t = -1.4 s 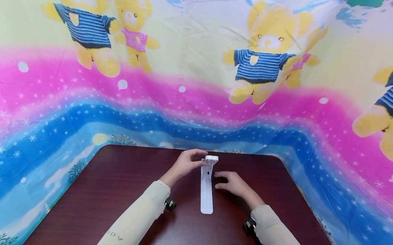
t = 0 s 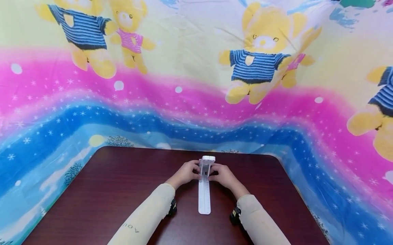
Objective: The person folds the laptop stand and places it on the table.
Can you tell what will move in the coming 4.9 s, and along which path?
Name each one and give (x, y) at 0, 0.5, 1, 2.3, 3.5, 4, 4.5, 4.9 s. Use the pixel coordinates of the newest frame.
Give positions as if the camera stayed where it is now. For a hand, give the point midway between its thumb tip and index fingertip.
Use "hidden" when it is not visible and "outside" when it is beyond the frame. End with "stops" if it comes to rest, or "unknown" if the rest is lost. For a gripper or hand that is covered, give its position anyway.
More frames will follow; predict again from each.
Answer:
left hand: (203, 178) (203, 177) (203, 174) (203, 165) (203, 170) (203, 175) (203, 179) (203, 182)
right hand: (210, 177) (210, 177) (208, 176) (209, 167) (210, 170) (208, 175) (207, 179) (207, 181)

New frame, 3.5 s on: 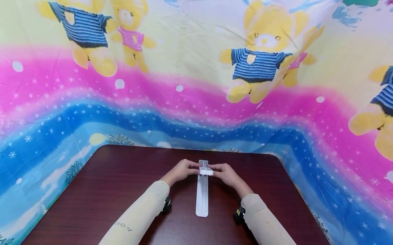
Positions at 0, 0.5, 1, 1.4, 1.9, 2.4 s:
left hand: (203, 169) (203, 174) (203, 178) (203, 181) (203, 183) (203, 184)
right hand: (210, 170) (209, 174) (208, 178) (207, 180) (207, 182) (207, 183)

